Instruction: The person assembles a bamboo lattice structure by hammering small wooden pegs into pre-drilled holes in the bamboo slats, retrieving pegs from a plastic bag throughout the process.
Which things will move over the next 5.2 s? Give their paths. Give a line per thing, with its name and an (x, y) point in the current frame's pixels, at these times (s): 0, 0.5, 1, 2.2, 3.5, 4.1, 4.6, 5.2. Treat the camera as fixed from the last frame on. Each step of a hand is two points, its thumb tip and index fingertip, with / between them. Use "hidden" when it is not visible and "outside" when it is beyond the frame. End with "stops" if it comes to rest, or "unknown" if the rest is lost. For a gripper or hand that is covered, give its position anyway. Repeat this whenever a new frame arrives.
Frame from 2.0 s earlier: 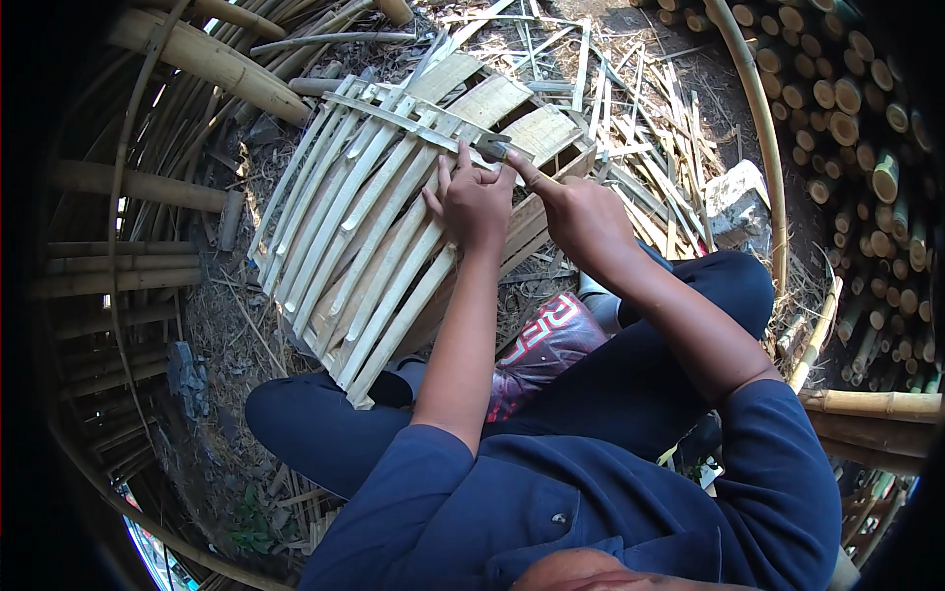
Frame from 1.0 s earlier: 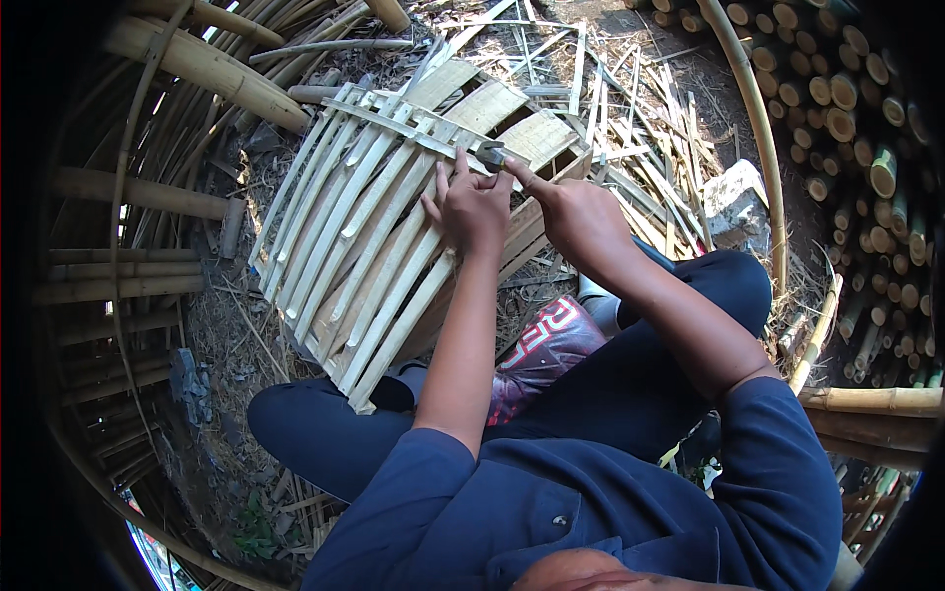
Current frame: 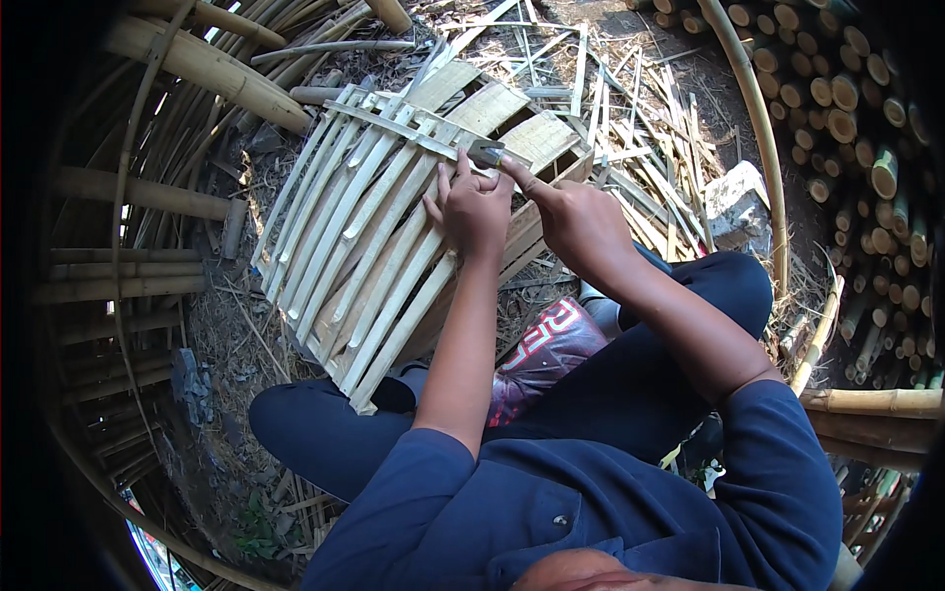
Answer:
claw hammer with yellow and black handle: (555, 195) (567, 171) (550, 187) (520, 164) (505, 143) (525, 126) (528, 156) (529, 164)
bamboo slat lattice: (369, 236) (373, 232) (367, 233) (350, 233) (349, 211) stops
left hand: (506, 171)/(496, 193) (512, 171)/(497, 183) (507, 199)/(477, 155) (473, 212)/(458, 148) (448, 106)/(455, 103) (455, 120)/(454, 110) stops
right hand: (544, 200)/(506, 161) (544, 165)/(551, 130) (517, 176)/(538, 199) (479, 163)/(494, 174) (493, 139)/(512, 154) (522, 136)/(501, 119) (535, 163)/(494, 141) (530, 167)/(486, 144)

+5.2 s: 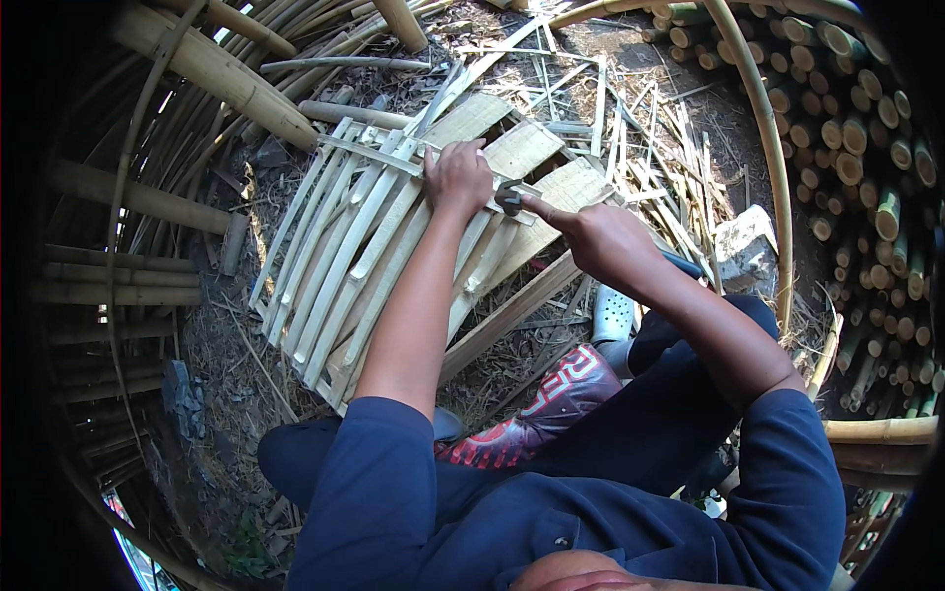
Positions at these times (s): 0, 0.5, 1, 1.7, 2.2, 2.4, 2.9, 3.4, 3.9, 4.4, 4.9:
claw hammer with yellow and black handle: (570, 223) (574, 189) (541, 175) (541, 163) (550, 165) (546, 162) (549, 171) (542, 188) (553, 195) (557, 163) (557, 176)
bamboo slat lattice: (372, 254) (375, 256) (386, 252) (378, 272) (380, 273) (376, 275) (368, 270) (367, 268) (371, 266) (370, 269) (369, 278)
left hand: (479, 155)/(478, 142) (477, 151)/(481, 140) (473, 177)/(455, 137) (487, 272)/(474, 186) (471, 272)/(456, 202) (459, 269)/(451, 191) (479, 272)/(476, 194) (488, 265)/(482, 206) (488, 273)/(477, 206) (480, 274)/(476, 194) (464, 246)/(458, 196)
right hand: (571, 226)/(527, 197) (570, 201)/(541, 163) (513, 186)/(538, 194) (525, 169)/(541, 174) (540, 174)/(553, 181) (532, 169)/(546, 173) (551, 179)/(561, 183) (561, 208)/(558, 196) (572, 207)/(569, 197) (577, 169)/(575, 167) (558, 197)/(569, 190)

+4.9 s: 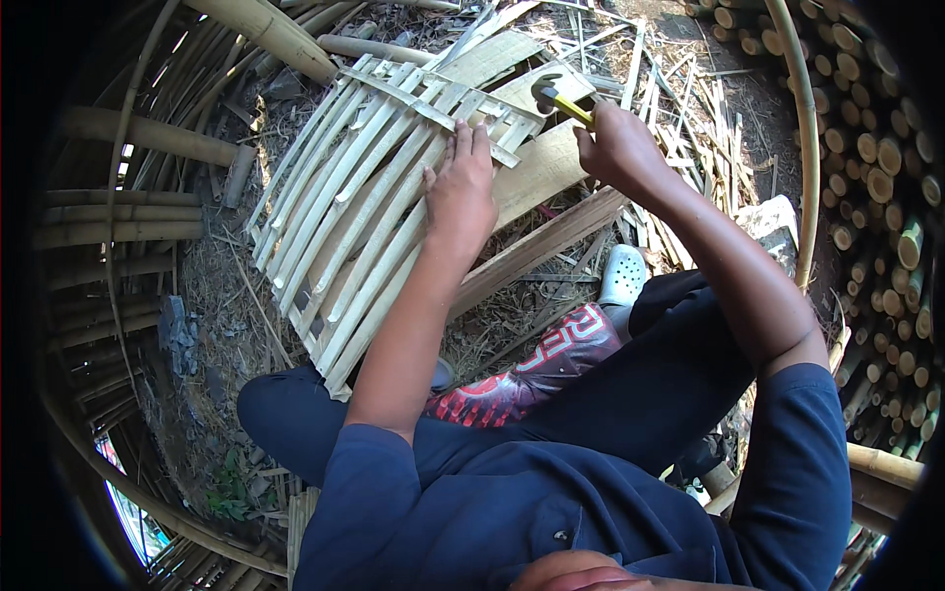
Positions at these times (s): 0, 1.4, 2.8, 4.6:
claw hammer with yellow and black handle: (585, 118) (543, 54) (513, 213) (554, 235)
bamboo slat lattice: (369, 204) (338, 86) hidden hidden
wooden plank crate: (509, 199) (423, 182) (413, 170) hidden
left hand: (476, 179)/(476, 126) (312, 110)/(329, 74) (309, 60)/(297, 69) unknown
right hand: (584, 140)/(597, 135) (477, 29)/(482, 29) (510, 231)/(539, 231) (517, 233)/(523, 217)

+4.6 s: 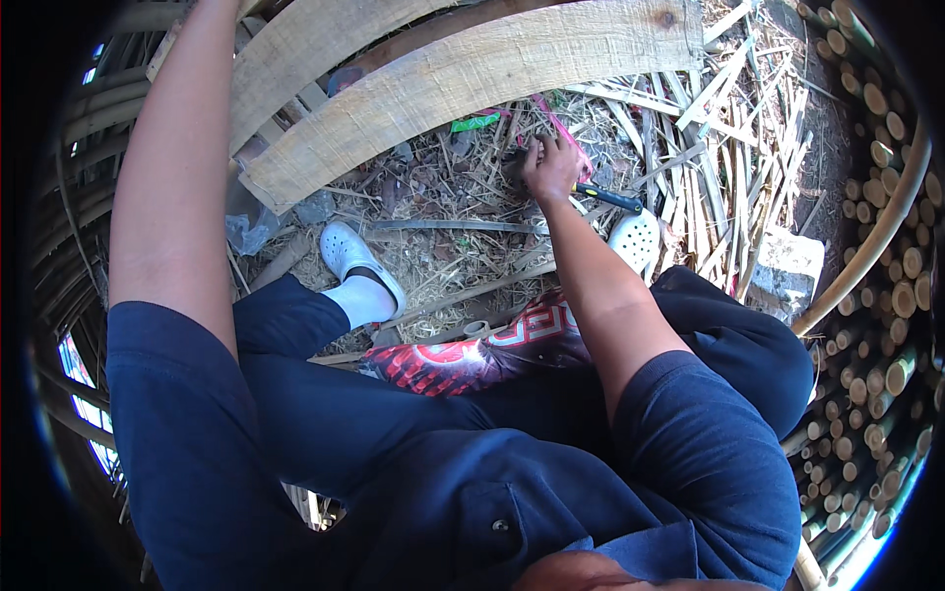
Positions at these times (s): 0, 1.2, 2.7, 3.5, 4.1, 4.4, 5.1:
right hand: (524, 153)/(536, 136) (476, 166)/(476, 138) (461, 152)/(462, 137) (498, 135)/(487, 124) (492, 135)/(498, 126) (494, 148)/(491, 142) (527, 146)/(530, 137)

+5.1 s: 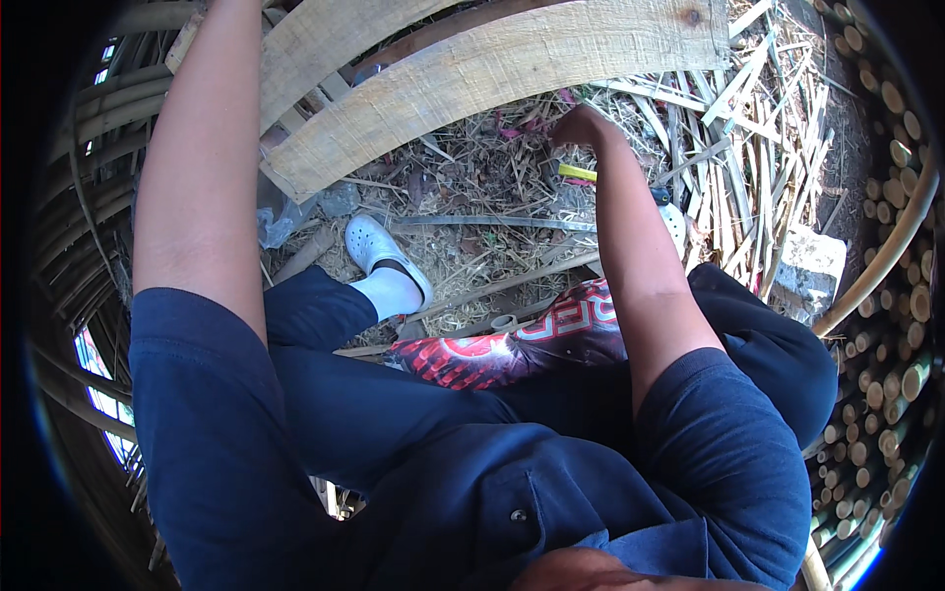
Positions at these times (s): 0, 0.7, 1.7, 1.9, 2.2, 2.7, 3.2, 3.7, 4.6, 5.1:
pink plastic string: (564, 100) (571, 106) (571, 106) (571, 106) (597, 129) (526, 114) (565, 100) (573, 117) (561, 108) (548, 109)
right hand: (551, 140)/(554, 132) (544, 165)/(550, 162) (570, 116)/(575, 115) (570, 122)/(572, 118) (543, 126)/(546, 124) (538, 121)/(544, 119) (547, 111)/(551, 110) (533, 107)/(554, 111) (555, 102)/(571, 105) (552, 115)/(556, 103)

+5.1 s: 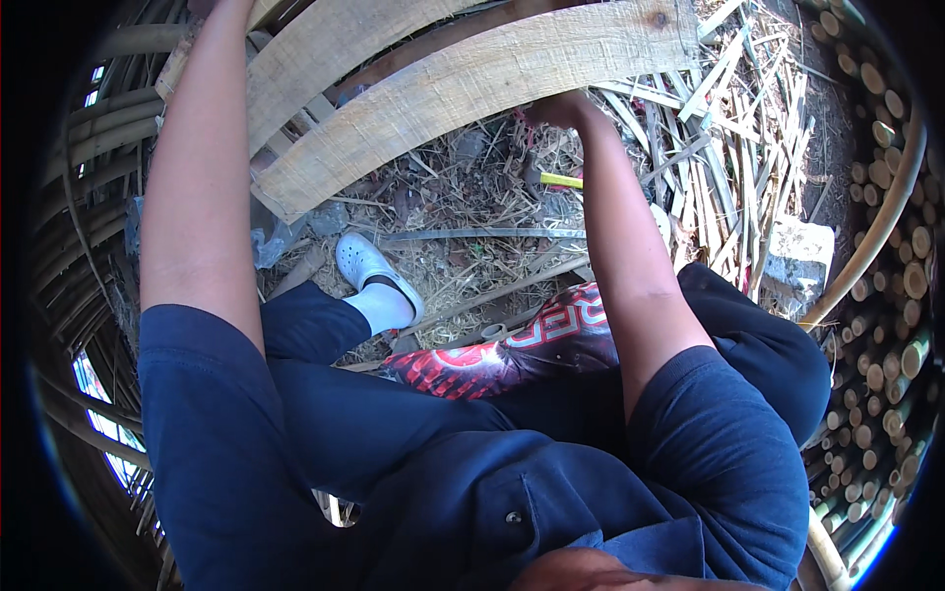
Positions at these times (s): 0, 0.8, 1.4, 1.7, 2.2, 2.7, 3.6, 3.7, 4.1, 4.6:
green-handled knife: hidden hidden hidden hidden hidden (547, 126) (542, 193) (553, 194) (552, 179) (552, 179)
right hand: (533, 124)/(537, 112) (567, 185)/(572, 172) (538, 126)/(541, 125) (538, 128)/(545, 129) (534, 172)/(537, 163) (546, 135)/(551, 135) (545, 197)/(559, 187) (539, 202)/(558, 195) (550, 155)/(557, 146) (530, 161)/(533, 152)

